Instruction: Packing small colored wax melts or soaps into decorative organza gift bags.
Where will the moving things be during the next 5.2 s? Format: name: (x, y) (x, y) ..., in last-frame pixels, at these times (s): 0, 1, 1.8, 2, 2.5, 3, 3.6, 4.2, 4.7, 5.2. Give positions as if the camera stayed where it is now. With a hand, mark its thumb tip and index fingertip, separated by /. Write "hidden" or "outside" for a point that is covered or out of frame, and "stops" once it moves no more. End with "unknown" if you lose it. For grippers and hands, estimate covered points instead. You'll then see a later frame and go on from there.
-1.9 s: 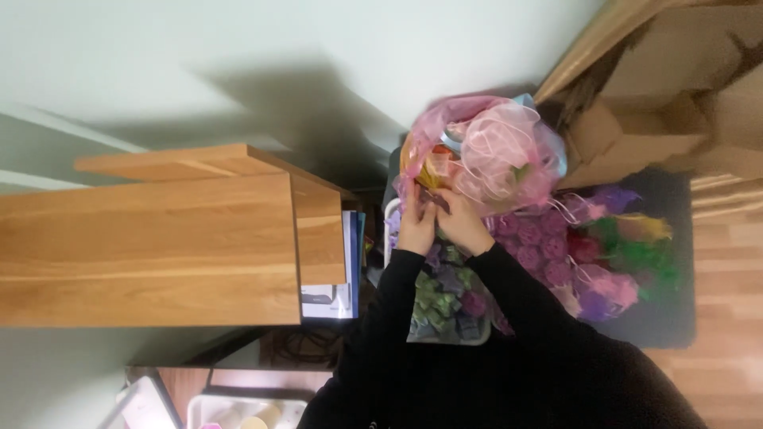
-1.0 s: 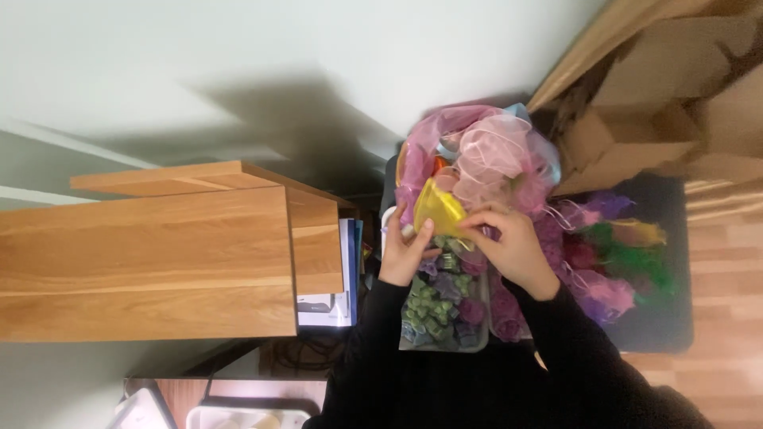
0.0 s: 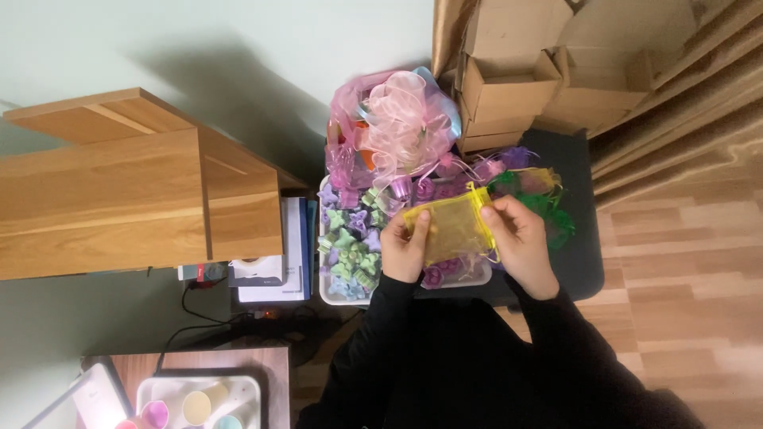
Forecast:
yellow organza bag: (452, 226) (443, 236) (419, 247) (397, 241) (397, 245) (399, 245) (422, 242) (441, 242) (446, 249) (439, 244)
purple wax melt in clear cup: hidden hidden hidden hidden (435, 259) (444, 225) (432, 239) (435, 235) (441, 235) (446, 236)
left hand: (424, 216)/(429, 213) (419, 227)/(420, 216) (433, 258)/(413, 214) (411, 252)/(380, 211) (418, 255)/(370, 211) (414, 261)/(375, 211) (443, 251)/(412, 206) (461, 239)/(438, 209) (451, 229)/(447, 224) (437, 222)/(434, 220)
right hand: (485, 211)/(485, 218) (472, 233)/(457, 222) (444, 246)/(430, 235) (444, 240)/(437, 227) (439, 273)/(414, 262) (445, 245)/(445, 210) (424, 262)/(427, 225) (446, 231)/(424, 234) (444, 230)/(424, 235) (444, 228)/(418, 236)

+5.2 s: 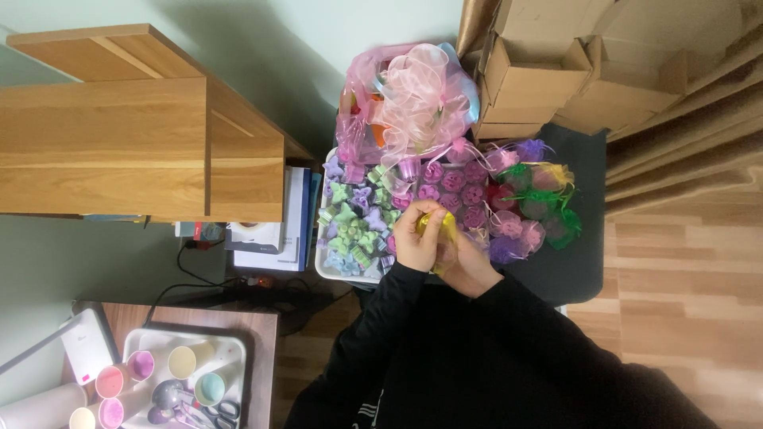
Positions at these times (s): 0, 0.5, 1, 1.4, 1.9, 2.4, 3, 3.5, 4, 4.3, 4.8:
yellow organza bag: (441, 235) (459, 215) (456, 207) (457, 211) (464, 210) (468, 210) (468, 209) (467, 209) (471, 208) (470, 210) (461, 213)
purple wax melt in clear cup: (449, 228) (454, 229) (454, 220) (456, 220) (465, 217) (467, 217) (464, 213) (465, 208) (466, 209) (465, 211) (450, 215)
left hand: (441, 211)/(439, 209) (474, 246)/(429, 186) (460, 234)/(431, 189) (462, 235)/(439, 196) (462, 237)/(453, 206) (457, 236)/(454, 212) (446, 229)/(446, 213) (443, 226)/(446, 218) (447, 227)/(437, 209) (448, 226)/(444, 209) (446, 226)/(453, 212)
right hand: (448, 219)/(421, 224) (469, 209)/(448, 206) (478, 210)/(465, 206) (476, 217)/(468, 203) (476, 218)/(476, 199) (475, 214)/(473, 198) (466, 222)/(468, 199) (461, 224)/(477, 192) (458, 227)/(472, 196) (457, 226)/(469, 198) (459, 222)/(451, 197)

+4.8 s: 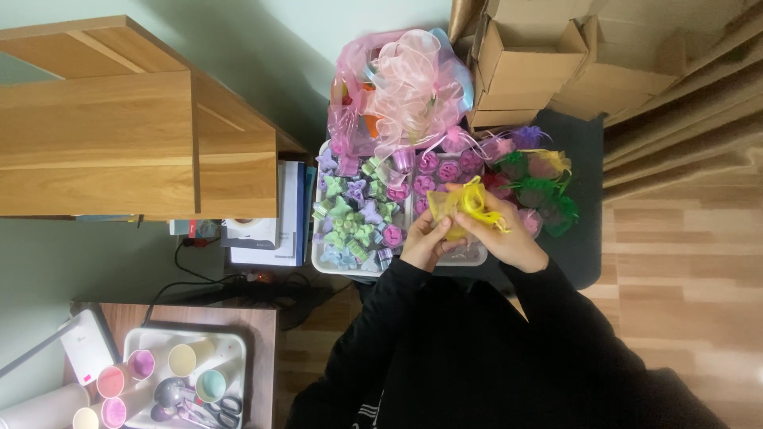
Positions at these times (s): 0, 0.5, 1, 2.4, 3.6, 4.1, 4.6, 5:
yellow organza bag: (460, 206) (452, 202) (454, 207) (447, 212) (457, 206) (456, 226) (538, 201) (569, 241)
purple wax melt in clear cup: (449, 209) (447, 209) (452, 214) (447, 214) (457, 208) (454, 231) (527, 203) (560, 241)
left hand: (445, 220)/(452, 205) (446, 221)/(442, 198) (447, 227)/(445, 197) (424, 204)/(421, 198) (417, 195)/(418, 195) (447, 209)/(448, 205) (462, 217)/(460, 202) (486, 248)/(478, 216)
right hand: (458, 216)/(451, 190) (480, 200)/(478, 185) (484, 201)/(482, 189) (479, 210)/(477, 198) (509, 206)/(505, 193) (441, 247)/(442, 209) (517, 217)/(528, 194) (556, 249)/(573, 229)

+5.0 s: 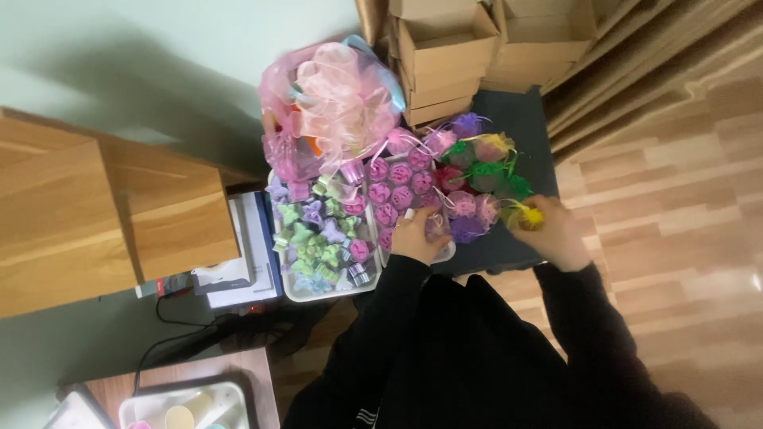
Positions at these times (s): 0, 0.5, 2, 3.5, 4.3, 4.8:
yellow organza bag: (521, 217) (505, 218) (507, 225) stops
orange organza bag: (311, 145) (311, 145) (313, 132) (332, 97) (329, 111) (327, 82)
bunch of pale pink organza bags: (341, 98) (341, 98) (341, 98) (359, 89) (361, 83) (337, 75)
left hand: (448, 240)/(433, 211) (451, 240)/(442, 213) (320, 159)/(292, 142) (302, 152)/(275, 136) (307, 160)/(281, 140) (304, 161)/(288, 144)
right hand: (512, 227)/(524, 204) (493, 221)/(513, 206) (315, 150)/(320, 121) (337, 114)/(337, 106) (337, 124)/(342, 111) (332, 110)/(322, 112)

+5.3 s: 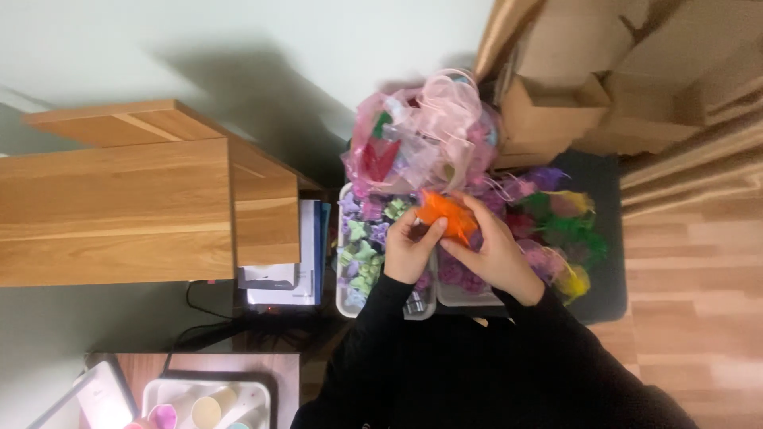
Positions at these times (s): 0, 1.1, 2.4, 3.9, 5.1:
orange organza bag: (446, 216) (478, 263) (475, 250) (439, 262) (442, 262)
purple wax melt in clear cup: hidden hidden (473, 279) (473, 279) (492, 255)
left hand: (442, 223)/(441, 211) (479, 279)/(465, 250) (471, 270)/(447, 234) (460, 269)/(424, 232) (463, 273)/(426, 232)
right hand: (446, 239)/(456, 193) (500, 268)/(506, 257) (498, 271)/(483, 242) (475, 292)/(468, 264) (485, 274)/(495, 248)

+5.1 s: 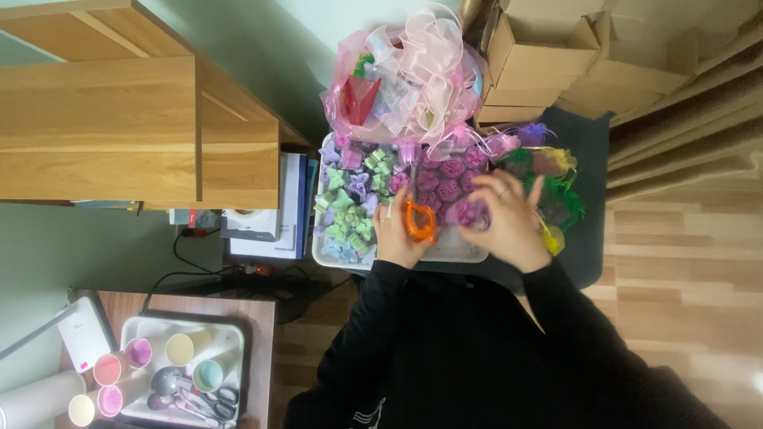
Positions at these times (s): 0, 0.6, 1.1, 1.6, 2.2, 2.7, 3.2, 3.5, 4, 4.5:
orange organza bag: (418, 220) (431, 223) (435, 220) (433, 217) (448, 234) (453, 231) (456, 228) stops
purple wax melt in clear cup: (466, 213) (451, 223) (447, 225) (451, 219) (445, 215) (445, 217) (447, 219) (453, 223) (462, 229) (457, 237)
left hand: (439, 234)/(404, 188) (452, 241)/(428, 186) (457, 241)/(428, 186) (458, 241)/(425, 183) (455, 233)/(427, 187) (462, 233)/(444, 202) (459, 227)/(448, 206) (456, 239)/(450, 218) (451, 230)/(447, 222) (462, 235)/(460, 224)
right hand: (460, 234)/(471, 208) (446, 243)/(456, 214) (445, 238)/(448, 215) (451, 236)/(456, 208) (452, 228)/(447, 194) (462, 209)/(436, 211) (463, 207)/(442, 208) (466, 207)/(446, 211) (467, 209)/(448, 219) (466, 212)/(439, 223)

